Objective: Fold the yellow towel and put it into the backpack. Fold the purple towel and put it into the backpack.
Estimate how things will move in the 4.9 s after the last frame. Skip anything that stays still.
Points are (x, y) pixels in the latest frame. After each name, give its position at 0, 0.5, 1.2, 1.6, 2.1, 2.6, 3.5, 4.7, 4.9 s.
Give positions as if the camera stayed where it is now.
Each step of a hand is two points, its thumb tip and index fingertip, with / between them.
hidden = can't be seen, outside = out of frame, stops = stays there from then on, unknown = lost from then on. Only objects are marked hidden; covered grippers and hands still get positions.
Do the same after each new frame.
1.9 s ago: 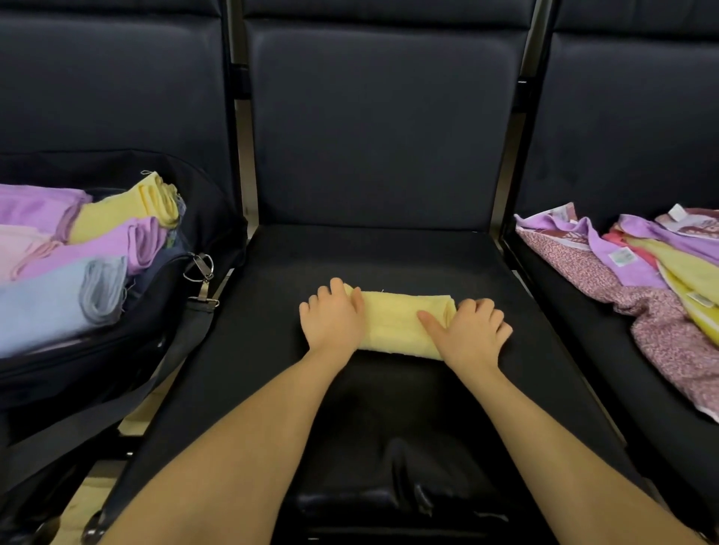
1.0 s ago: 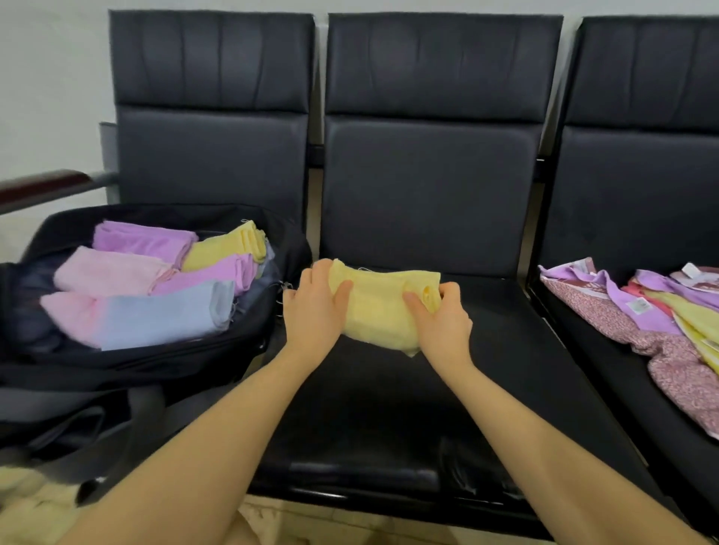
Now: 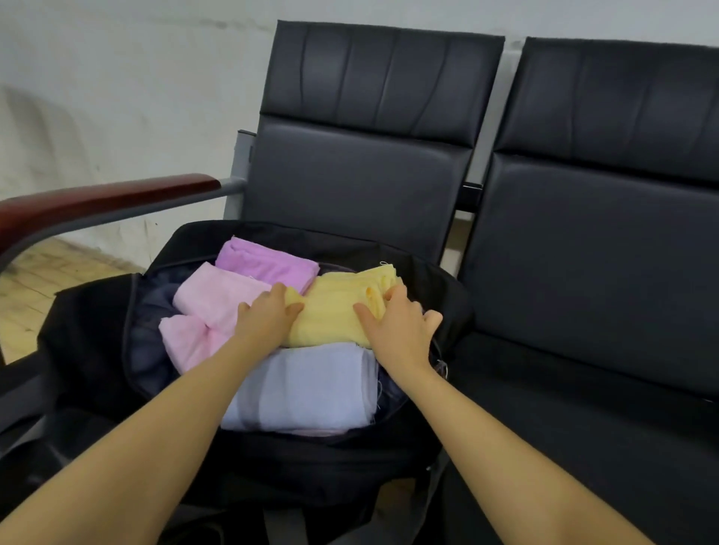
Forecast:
yellow towel: (331, 317) (343, 323) (345, 332) stops
left hand: (297, 302)/(279, 295) (329, 316)/(325, 301) (572, 387)/(570, 362) outside outside outside outside (615, 517)/(604, 473) (631, 520)/(622, 474)
right hand: (360, 302)/(387, 295) (351, 320)/(359, 298) (632, 414)/(613, 368) outside outside outside outside outside/(631, 499) (660, 515)/(641, 494)

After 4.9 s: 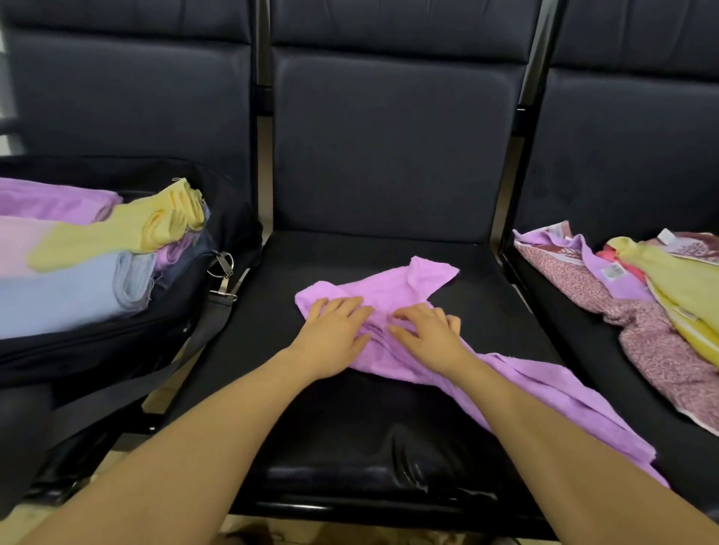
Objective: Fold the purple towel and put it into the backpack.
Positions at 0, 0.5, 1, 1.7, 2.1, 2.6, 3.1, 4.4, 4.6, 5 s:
purple towel: (418, 337) (418, 346) (418, 329) (397, 359) (404, 353) (390, 341) (394, 337) (398, 347) (400, 350) (391, 352)
left hand: (366, 330)/(371, 304) (363, 354)/(362, 359) (314, 259)/(325, 260) (305, 314)/(295, 317) (309, 272)/(309, 275) (362, 240)/(366, 237) (350, 271)/(341, 277) (384, 259)/(367, 265) (371, 260)/(367, 269) (319, 225)/(316, 227)
right hand: (391, 322)/(390, 315) (404, 307)/(405, 315) (465, 250)/(459, 253) (417, 336)/(427, 349) (434, 294)/(433, 291) (379, 274)/(381, 246) (422, 255)/(418, 262) (407, 249)/(402, 250) (411, 253)/(408, 255) (447, 252)/(439, 238)

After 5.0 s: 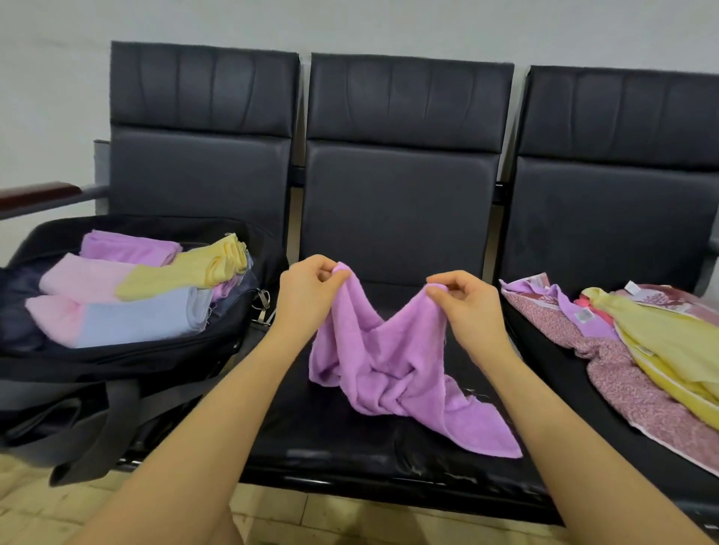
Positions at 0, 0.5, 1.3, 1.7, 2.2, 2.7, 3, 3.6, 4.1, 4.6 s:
purple towel: (393, 365) (417, 309) (443, 281) (424, 293) (413, 299) (439, 254) (433, 295) (416, 283) (417, 286) (408, 301)
left hand: (343, 267)/(341, 268) (347, 174)/(345, 177) (316, 105)/(310, 63) (330, 118)/(342, 115) (312, 140)/(307, 149) (294, 72)/(302, 69) (297, 98)/(306, 103) (294, 149)/(305, 147) (294, 117)/(296, 130) (300, 158)/(302, 170)
right hand: (432, 287)/(426, 278) (512, 163)/(504, 156) (634, 127)/(645, 92) (603, 168)/(611, 139) (589, 179)/(581, 182) (657, 87)/(657, 72) (623, 140)/(605, 143) (592, 181)/(572, 173) (603, 160)/(598, 166) (564, 209)/(553, 203)

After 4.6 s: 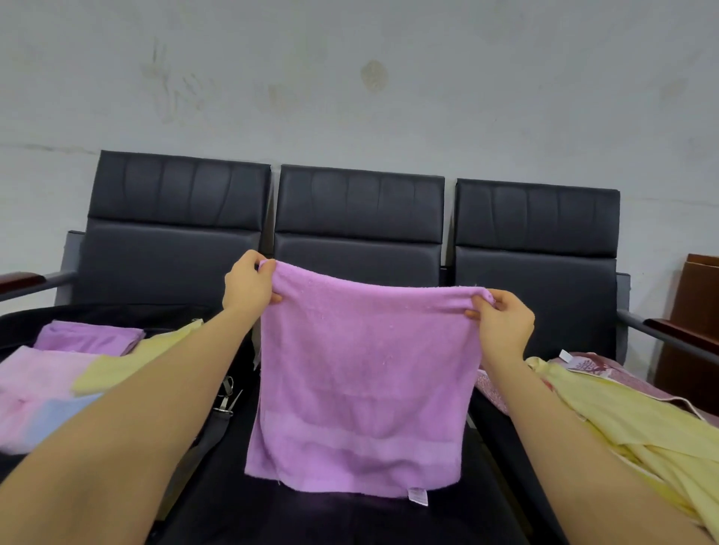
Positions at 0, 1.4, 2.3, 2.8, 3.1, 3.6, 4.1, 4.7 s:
purple towel: (362, 384) (367, 406) (359, 435) (360, 442) (360, 458) (354, 457) (329, 453) (374, 462)
left hand: (267, 261)/(269, 270) (270, 342)/(271, 349) (290, 374)/(275, 369) (334, 444)/(330, 416) (329, 450)/(326, 426) (285, 431)/(301, 401) (301, 398)/(308, 374) (370, 403)/(367, 389)
right hand: (482, 301)/(473, 296) (465, 358)/(458, 371) (424, 377)/(426, 380) (387, 439)/(385, 414) (389, 460)/(385, 435) (361, 463)/(357, 436) (315, 457)/(314, 433) (411, 422)/(409, 413)

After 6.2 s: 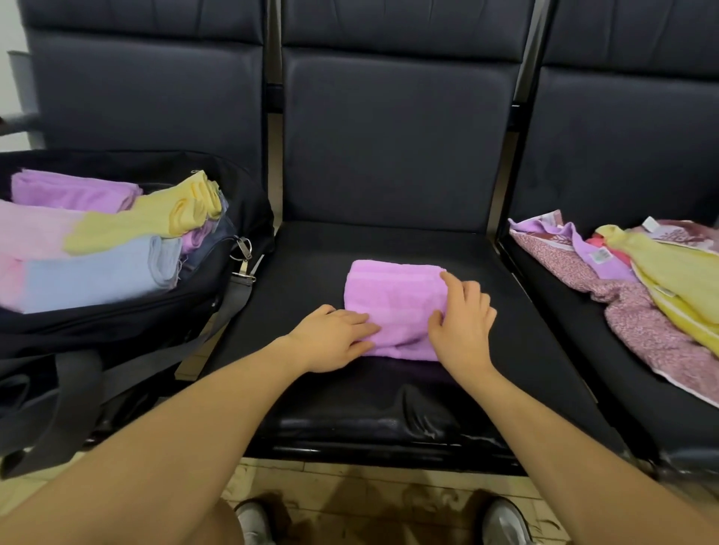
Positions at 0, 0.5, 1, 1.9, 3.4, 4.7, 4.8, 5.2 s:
purple towel: (395, 308) (397, 314) (397, 314) (403, 307) (398, 302) (164, 228) (107, 225) outside
left hand: (372, 338)/(381, 320) (348, 330)/(334, 346) (357, 350)/(354, 338) (373, 327)/(363, 330) (372, 289)/(357, 271) (146, 196)/(123, 178) (94, 198)/(69, 181) outside
right hand: (443, 314)/(444, 275) (430, 351)/(428, 340) (414, 358)/(412, 339) (427, 317)/(429, 331) (420, 294)/(447, 301) (221, 198)/(259, 180) (164, 194)/(200, 174) (10, 208)/(39, 190)

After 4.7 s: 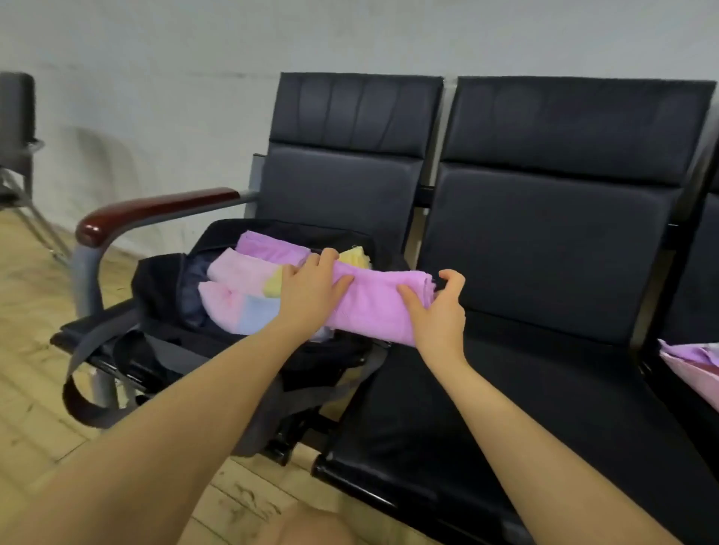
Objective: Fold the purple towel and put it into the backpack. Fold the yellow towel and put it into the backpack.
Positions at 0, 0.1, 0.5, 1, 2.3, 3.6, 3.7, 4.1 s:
purple towel: (376, 303) (335, 292) (229, 270) (211, 292) (207, 288) hidden hidden hidden
left hand: (347, 271)/(333, 255) (312, 266)/(298, 251) (215, 256)/(204, 245) (213, 272)/(205, 257) (321, 278)/(329, 267) outside outside outside
right hand: (403, 283)/(432, 273) (362, 272)/(385, 260) (254, 261)/(270, 251) (239, 293)/(249, 292) (344, 295)/(346, 275) outside outside outside

